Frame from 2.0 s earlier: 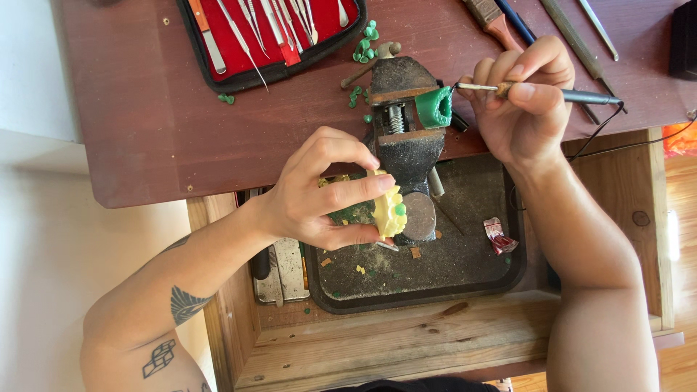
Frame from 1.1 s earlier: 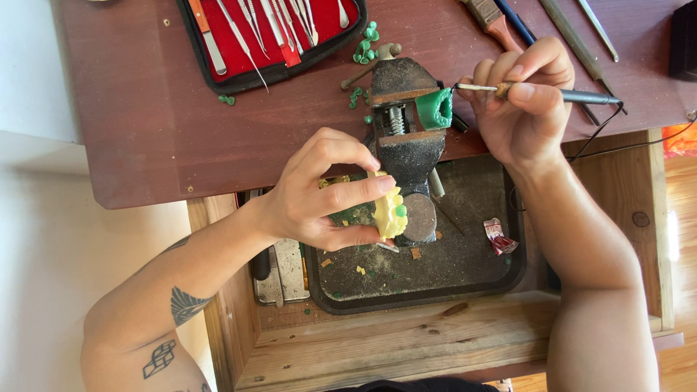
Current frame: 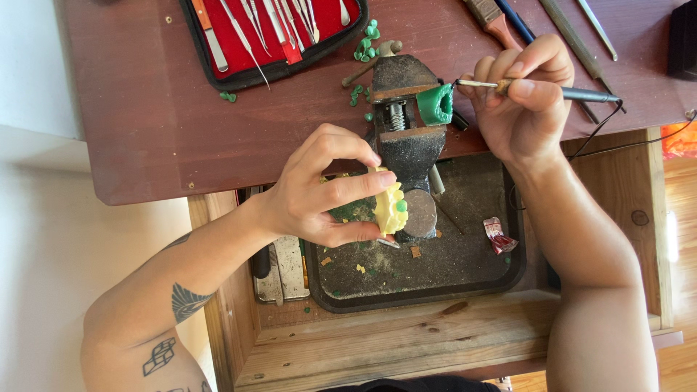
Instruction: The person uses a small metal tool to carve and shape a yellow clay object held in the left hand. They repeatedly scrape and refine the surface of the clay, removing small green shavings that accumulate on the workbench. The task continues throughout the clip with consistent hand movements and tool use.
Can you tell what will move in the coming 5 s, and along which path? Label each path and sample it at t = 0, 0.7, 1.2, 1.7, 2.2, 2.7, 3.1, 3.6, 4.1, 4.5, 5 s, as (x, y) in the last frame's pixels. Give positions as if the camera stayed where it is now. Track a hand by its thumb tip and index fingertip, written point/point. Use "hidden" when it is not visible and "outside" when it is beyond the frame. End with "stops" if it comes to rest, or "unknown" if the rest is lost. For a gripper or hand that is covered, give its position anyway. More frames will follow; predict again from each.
yellow dental model: (390, 206) (389, 208) (389, 208) (389, 210) (391, 207) (390, 209) (379, 217) stops
corded wax carving pen: (568, 93) (569, 95) (576, 97) (543, 198) (540, 195) (536, 197) (536, 194) stops
left hand: (382, 236)/(389, 184) (381, 237)/(388, 185) (385, 236)/(388, 185) (378, 240)/(391, 186) (383, 235)/(391, 185) (390, 246)/(391, 185) (355, 240)/(402, 189) (357, 235)/(402, 187) (357, 237)/(402, 187) (351, 242)/(403, 188) (351, 242)/(403, 189)
right hand: (513, 87)/(517, 78) (513, 89)/(517, 80) (523, 89)/(525, 80) (483, 215)/(494, 192) (483, 212)/(493, 192) (483, 217)/(491, 197) (482, 219)/(490, 199) (475, 220)/(485, 200) stops

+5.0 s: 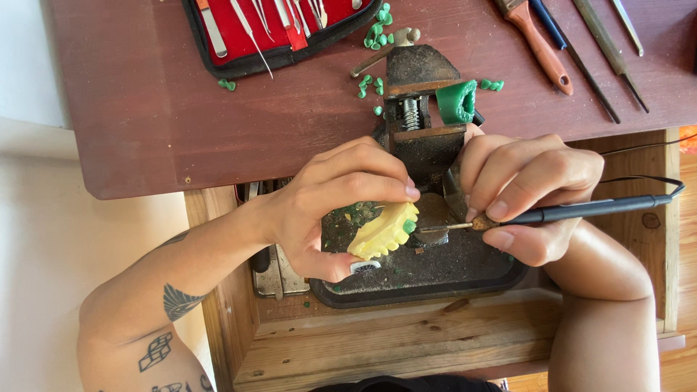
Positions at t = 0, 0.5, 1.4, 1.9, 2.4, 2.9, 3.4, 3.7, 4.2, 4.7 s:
yellow dental model: (384, 230) (378, 222) (376, 203) (375, 203) (375, 203) (375, 203) (376, 203) (375, 203) (368, 200) (347, 183)
corded wax carving pen: (550, 213) (551, 210) (545, 210) (545, 205) (546, 205) (546, 205) (547, 205) (547, 203) (568, 184) (592, 94)
left hand: (354, 259)/(411, 200) (347, 243)/(412, 192) (344, 216)/(414, 183) (342, 215)/(413, 183) (342, 215)/(413, 183) (342, 214)/(413, 182) (342, 214)/(413, 182) (342, 214)/(413, 182) (338, 214)/(404, 177) (330, 218)/(357, 138)
right hand: (484, 234)/(499, 213) (490, 229)/(505, 209) (484, 224)/(498, 201) (485, 217)/(502, 193) (486, 217)/(503, 194) (488, 217)/(505, 193) (488, 217)/(502, 193) (488, 216)/(503, 192) (525, 204)/(530, 178) (548, 91)/(550, 80)

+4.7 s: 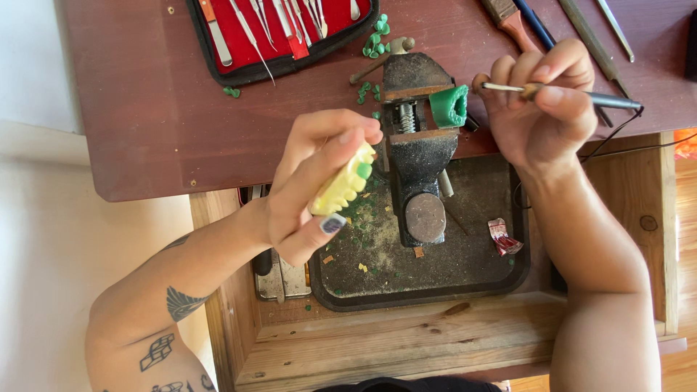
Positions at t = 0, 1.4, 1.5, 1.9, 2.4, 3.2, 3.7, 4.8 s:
yellow dental model: (346, 182) (394, 210) (394, 211) (396, 212) stops
left hand: (331, 216)/(356, 139) (395, 222)/(399, 203) (390, 231)/(400, 202) (398, 246)/(400, 199) (400, 250)/(404, 197) (402, 246)/(404, 194) stops
right hand: (540, 95)/(542, 84) (531, 92)/(535, 81) stops

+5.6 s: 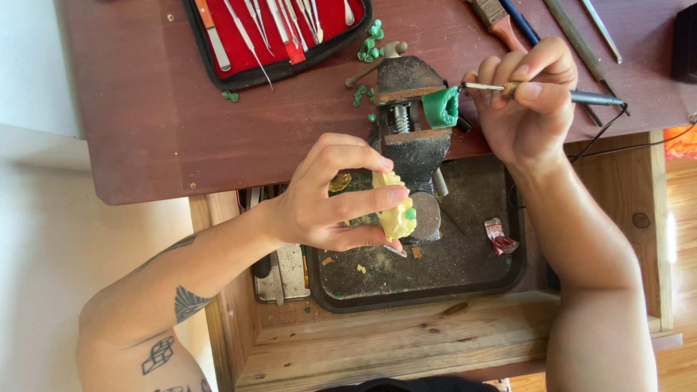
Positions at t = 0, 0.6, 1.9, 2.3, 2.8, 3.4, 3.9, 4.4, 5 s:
corded wax carving pen: (574, 97) (573, 96) (546, 196) (541, 194) (539, 193) (540, 189) (536, 192) stops
right hand: (519, 89)/(523, 82) (518, 89)/(523, 80) (495, 218)/(501, 196) (482, 213)/(489, 192) (479, 211)/(490, 190) (484, 210)/(490, 189) (481, 213)/(486, 192) (481, 211)/(490, 190) (477, 212)/(484, 192)

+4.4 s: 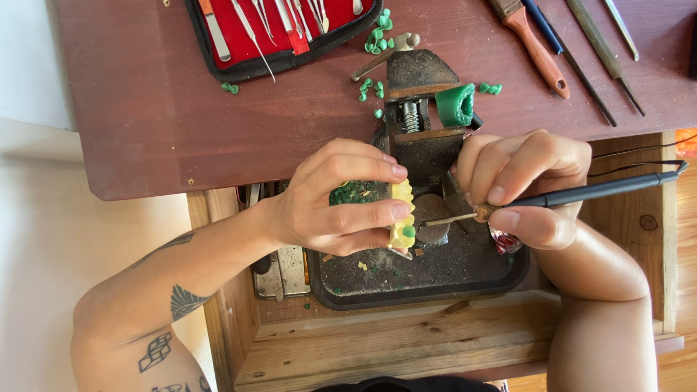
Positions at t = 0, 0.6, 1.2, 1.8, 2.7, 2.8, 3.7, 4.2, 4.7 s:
yellow dental model: (402, 219) (402, 220) (402, 221) (402, 221) (403, 221) (403, 221) (383, 218) (375, 196) (365, 192)
corded wax carving pen: (554, 198) (550, 200) (552, 200) (551, 201) (550, 199) (550, 198) (588, 115) (592, 91) (593, 89)
left hand: (396, 242)/(404, 210) (396, 238)/(401, 211) (391, 241)/(400, 216) (393, 238)/(401, 213) (394, 237)/(402, 213) (396, 236)/(401, 215) (375, 261)/(389, 193) (382, 216)/(375, 183) (379, 187)/(372, 192)
right hand: (494, 218)/(504, 197) (489, 219)/(497, 198) (491, 218)/(499, 200) (490, 220)/(496, 202) (489, 219)/(496, 202) (489, 218)/(496, 201) (564, 131)/(559, 111) (547, 92)/(549, 75) (541, 88)/(543, 73)

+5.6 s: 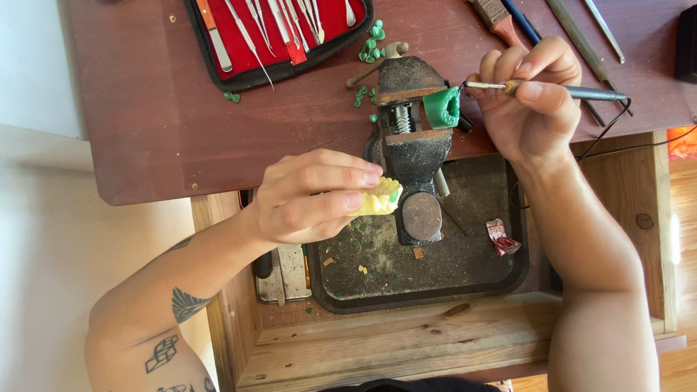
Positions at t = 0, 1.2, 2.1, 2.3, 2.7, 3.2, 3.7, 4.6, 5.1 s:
yellow dental model: (377, 199) (374, 203) (370, 202) (367, 201) (360, 196) (357, 198) (367, 206) (389, 219) (395, 216)
left hand: (369, 207)/(358, 200) (372, 210)/(361, 192) (374, 208)/(362, 196) (372, 207)/(360, 191) (367, 206)/(352, 185) (357, 218)/(344, 188) (341, 232)/(363, 192) (379, 243)/(398, 180) (400, 248)/(393, 180)

